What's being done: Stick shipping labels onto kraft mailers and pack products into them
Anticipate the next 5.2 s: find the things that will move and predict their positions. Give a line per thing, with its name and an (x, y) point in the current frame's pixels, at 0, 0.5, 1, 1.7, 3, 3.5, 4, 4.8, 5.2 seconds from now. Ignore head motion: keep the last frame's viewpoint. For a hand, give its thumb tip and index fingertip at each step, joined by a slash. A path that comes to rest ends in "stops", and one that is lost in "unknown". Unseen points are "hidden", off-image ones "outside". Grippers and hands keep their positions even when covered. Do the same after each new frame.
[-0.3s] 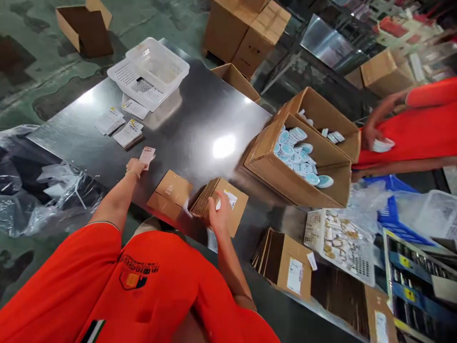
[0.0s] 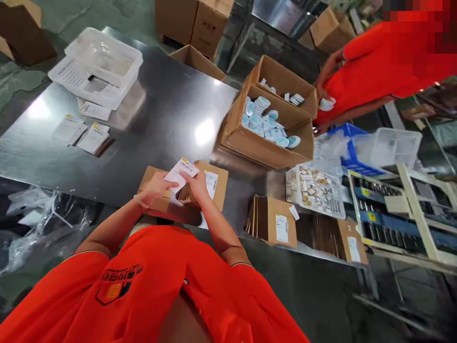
single white shipping label: (181, 175) (193, 198) (196, 205) (214, 195) (213, 196) (223, 192) (235, 179) (231, 181) (231, 181)
pile of white shipping labels: (94, 139) (94, 139) (94, 139) (94, 139) (94, 139) (94, 139) (94, 139) (98, 134) (69, 148)
left hand: (181, 181)/(176, 177) (202, 183)/(199, 182) (202, 186)/(201, 186) (209, 190)/(204, 191) (208, 185)/(205, 191) (212, 177)/(211, 166) (204, 195)/(200, 175) (114, 142)/(97, 137) (83, 154)/(67, 150)
right hand: (179, 172)/(184, 169) (203, 182)/(204, 180) (205, 185)/(205, 190) (207, 192)/(206, 192) (206, 187)/(210, 189) (221, 178)/(223, 186) (221, 175)/(224, 175) (152, 183)/(152, 179) (114, 142)/(114, 135)

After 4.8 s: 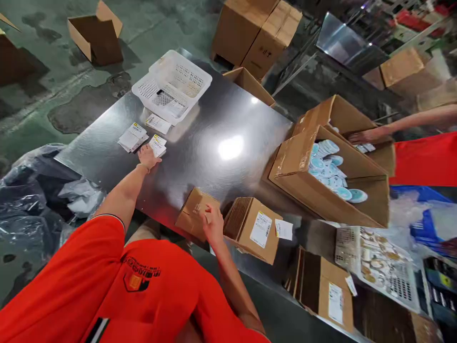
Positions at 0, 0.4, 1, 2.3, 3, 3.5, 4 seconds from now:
pile of white shipping labels: (156, 146) (126, 150) (127, 161) (147, 154) (158, 152) stops
thin bunch of shipping labels: hidden (155, 146) (163, 147) (177, 159) (176, 160) (161, 163) (151, 163)
left hand: (167, 156)/(154, 148) (137, 162)/(126, 155) (135, 174)/(124, 165) (151, 166)/(141, 152) (163, 158)/(153, 147) (160, 166)/(162, 165) (153, 165)/(153, 166)
right hand: (201, 212)/(200, 206) (168, 156)/(169, 149) (166, 148)/(169, 146) (179, 155)/(182, 154) (177, 157)/(181, 157) (165, 162)/(165, 163) (196, 87)/(200, 79)

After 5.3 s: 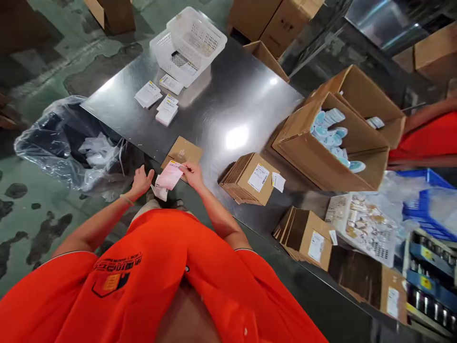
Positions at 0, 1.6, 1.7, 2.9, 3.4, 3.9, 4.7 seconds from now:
thin bunch of shipping labels: (170, 175) (174, 151) (176, 154) hidden (158, 178) (165, 174) (170, 170)
single flat kraft mailer: (183, 156) (183, 156) (183, 156) (183, 156) (183, 156) (185, 156) (219, 138)
white shipping label sticker: hidden (176, 148) (178, 152) (189, 151) (185, 156) (185, 157) (220, 140)
right hand: (176, 164)/(179, 170) (170, 148)/(174, 149) (176, 147)/(179, 148) (181, 160)/(180, 155) (178, 161)/(180, 152) (200, 164)/(204, 162) (220, 155)/(221, 154)

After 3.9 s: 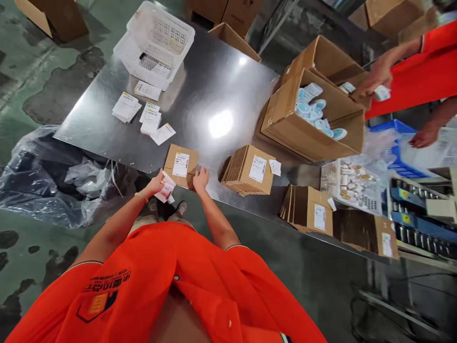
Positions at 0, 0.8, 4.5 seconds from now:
single flat kraft mailer: (181, 166) (212, 141) hidden
white shipping label sticker: (181, 165) (212, 140) hidden
left hand: (162, 185)/(161, 170) (173, 182)/(166, 168) unknown
right hand: (198, 169)/(201, 164) (215, 155)/(216, 153) outside

